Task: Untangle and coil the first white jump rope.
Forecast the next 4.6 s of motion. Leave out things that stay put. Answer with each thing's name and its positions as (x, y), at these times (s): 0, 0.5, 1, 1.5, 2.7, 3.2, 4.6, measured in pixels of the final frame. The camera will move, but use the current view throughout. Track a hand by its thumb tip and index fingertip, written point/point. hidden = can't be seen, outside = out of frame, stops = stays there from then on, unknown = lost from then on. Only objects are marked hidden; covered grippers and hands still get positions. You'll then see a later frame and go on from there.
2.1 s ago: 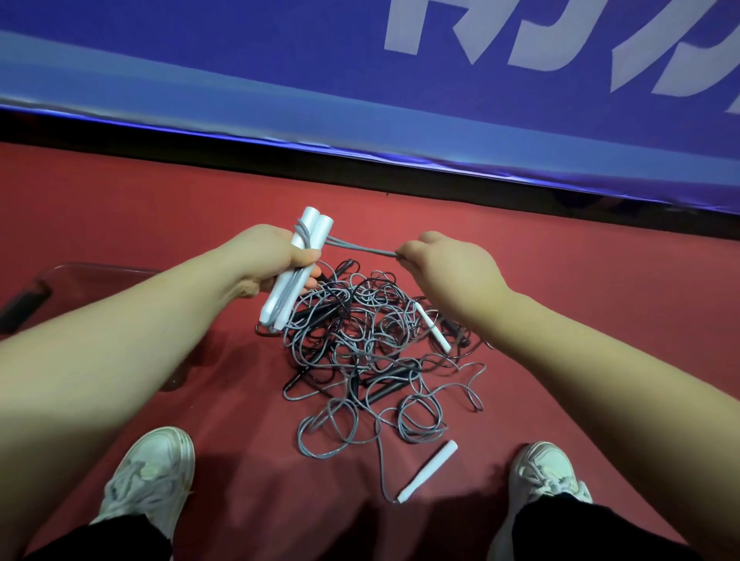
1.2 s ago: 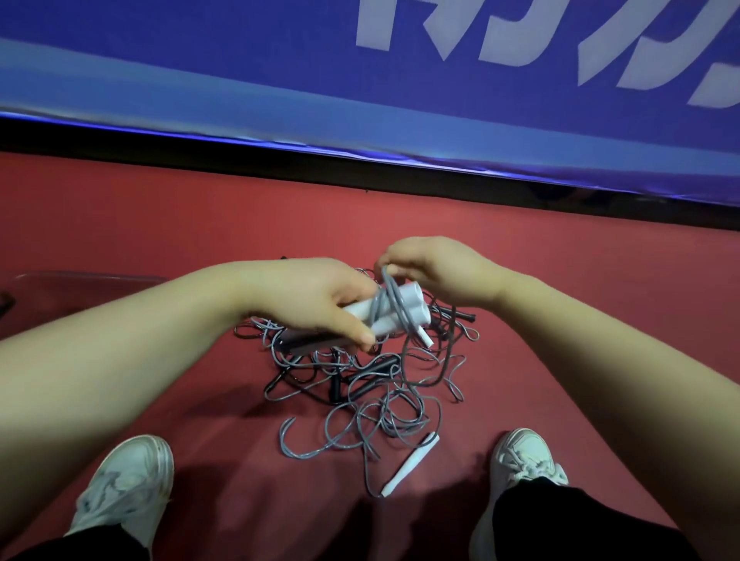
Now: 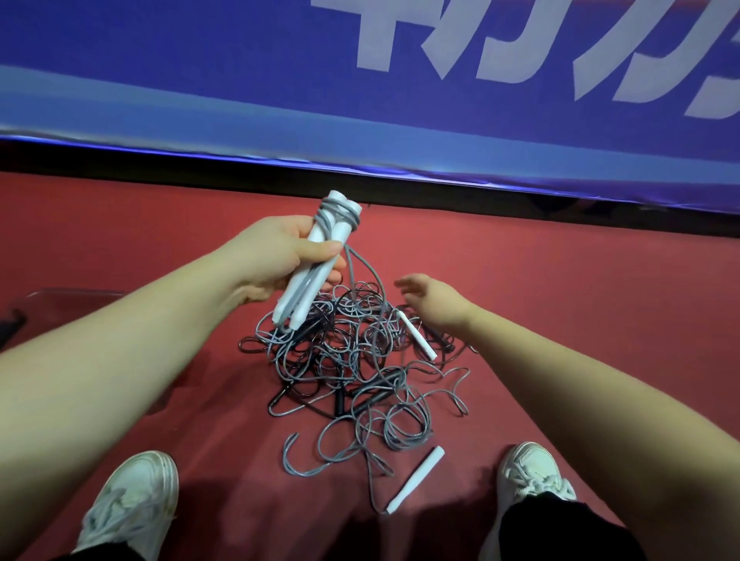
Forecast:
white-handled jump rope with gray cord: (320, 254) (316, 233) (293, 228) (346, 283) (391, 303) (341, 231) (343, 248)
left hand: (338, 249)/(340, 248) (338, 225)/(339, 224) (302, 243)/(294, 246) (335, 281)/(342, 273) (389, 328)/(386, 313) (362, 236)/(370, 223) (333, 255)/(337, 249)
right hand: (403, 294)/(392, 284) (349, 236)/(338, 248) (350, 254)/(342, 285) (343, 270)/(366, 294) (393, 286)/(399, 309) (378, 242)/(372, 252) (344, 242)/(353, 273)

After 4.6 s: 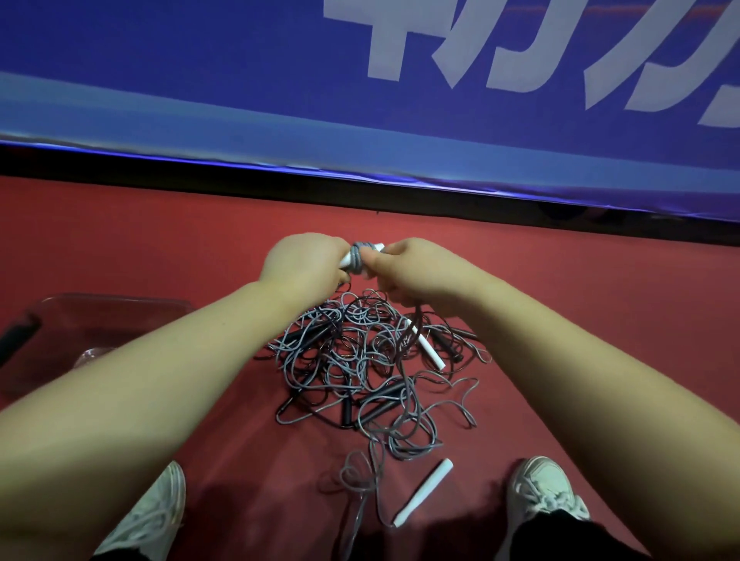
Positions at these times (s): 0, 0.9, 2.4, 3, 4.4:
white-handled jump rope with gray cord: (354, 258) (414, 335) (312, 214) (383, 296) (375, 243)
left hand: (344, 265)/(347, 258) (409, 352)/(397, 339) (319, 229)/(313, 219) (376, 308)/(360, 291) (368, 272)/(375, 269)
right hand: (356, 253)/(365, 284) (407, 296)/(419, 311) (373, 258)/(365, 278) (380, 261)/(385, 253) (397, 219)/(397, 254)

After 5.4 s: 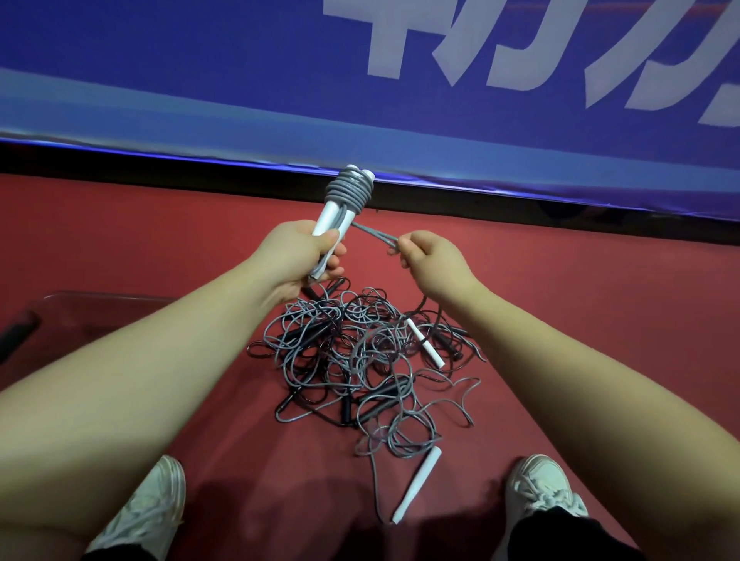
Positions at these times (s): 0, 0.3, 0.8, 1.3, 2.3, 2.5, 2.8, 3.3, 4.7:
white-handled jump rope with gray cord: (342, 211) (351, 219) (363, 223) (369, 234) (387, 306) (407, 332) (438, 298) (440, 255) (323, 233)
left hand: (335, 232)/(341, 240) (342, 243)/(348, 253) (343, 247)/(348, 257) (331, 245)/(330, 237) (341, 293)/(354, 292) (357, 313)/(375, 314) (393, 302)/(412, 284) (407, 277)/(437, 213) (303, 249)/(298, 246)
right hand: (402, 238)/(390, 256) (396, 244)/(396, 241) (391, 245)/(390, 271) (396, 257)/(407, 273) (391, 277)/(385, 242) (415, 276)/(410, 274) (430, 286)/(427, 292) (437, 281)/(453, 281) (371, 285)/(385, 290)

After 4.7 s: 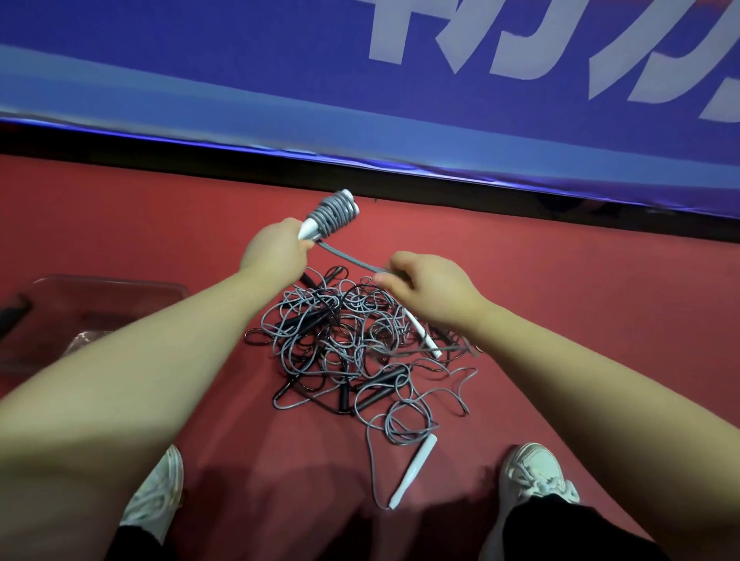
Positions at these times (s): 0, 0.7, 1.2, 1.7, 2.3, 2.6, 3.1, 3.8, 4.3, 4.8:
white-handled jump rope with gray cord: (325, 219) (432, 319) (401, 181) (366, 180) (313, 194) (324, 230) (406, 328) (436, 329) (424, 209) (386, 202)
left hand: (304, 235)/(298, 232) (396, 317)/(393, 312) (382, 213)/(395, 196) (353, 204)/(361, 195) (301, 213)/(302, 205) (306, 244)/(298, 238) (377, 319)/(375, 314) (403, 330)/(423, 301) (395, 229)/(400, 206) (364, 222)/(363, 205)
right hand: (373, 272)/(387, 277) (420, 272)/(433, 286) (404, 242)/(405, 249) (397, 246)/(385, 266) (401, 282)/(401, 296) (370, 274)/(376, 287) (415, 243)/(416, 237) (449, 250)/(469, 250) (436, 257)/(431, 268) (399, 305)/(385, 302)

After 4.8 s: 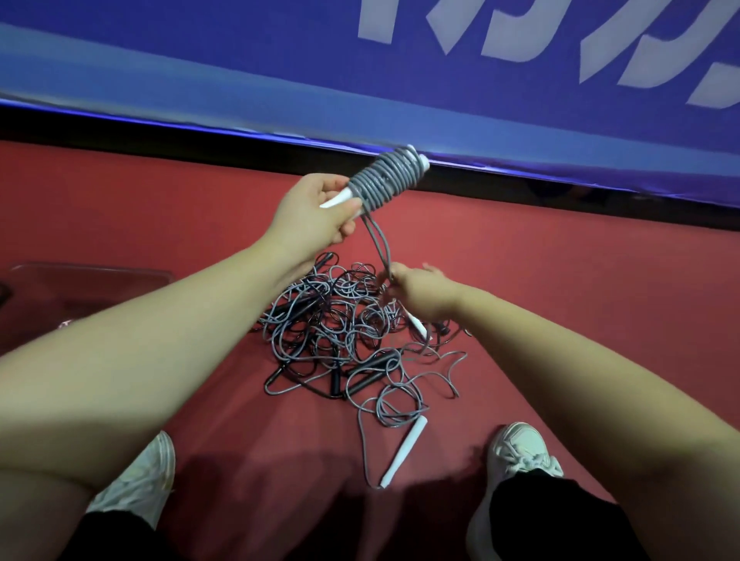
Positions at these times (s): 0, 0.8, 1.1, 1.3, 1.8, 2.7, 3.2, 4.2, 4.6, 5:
white-handled jump rope with gray cord: (376, 184) (332, 162) (355, 178) (350, 172) (308, 170) (337, 168) (356, 167) (354, 262) (394, 305) (434, 166)
left hand: (353, 204)/(352, 187) (313, 183)/(308, 164) (331, 194)/(327, 172) (329, 190)/(323, 169) (286, 185)/(283, 171) (314, 187)/(313, 175) (334, 184)/(332, 172) (326, 262)/(323, 253) (363, 289)/(367, 282) (386, 185)/(373, 179)
right hand: (389, 289)/(375, 286) (483, 364)/(478, 376) (387, 238)/(384, 238) (315, 249)/(316, 234) (353, 252)/(341, 268) (370, 319)/(381, 270) (356, 229)/(349, 240) (359, 233)/(374, 224) (400, 243)/(406, 246) (396, 207)/(391, 231)

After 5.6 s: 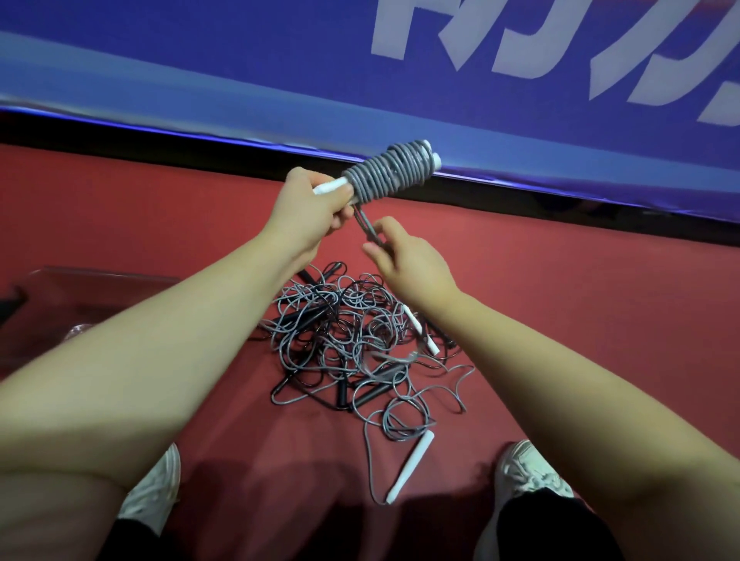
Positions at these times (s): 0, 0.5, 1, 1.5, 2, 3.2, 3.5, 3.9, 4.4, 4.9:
white-handled jump rope with gray cord: (380, 176) (338, 166) (335, 189) (350, 178) (361, 241) (461, 200) (418, 180) (405, 218) (355, 173) (368, 190)
left hand: (345, 190)/(345, 197) (308, 182)/(324, 160) (302, 200)/(315, 183) (315, 191)/(327, 175) (333, 235)/(345, 220) (405, 210)/(402, 195) (376, 194)/(364, 185) (370, 221)/(361, 212) (327, 187)/(322, 190) (339, 199)/(328, 198)
right hand: (361, 241)/(372, 236) (376, 278)/(368, 294) (383, 263)/(371, 278) (394, 262)/(386, 281) (352, 259)/(382, 282) (417, 230)/(409, 250) (401, 228)/(386, 243) (406, 259)/(403, 260) (406, 236)/(404, 236) (412, 261)/(410, 259)

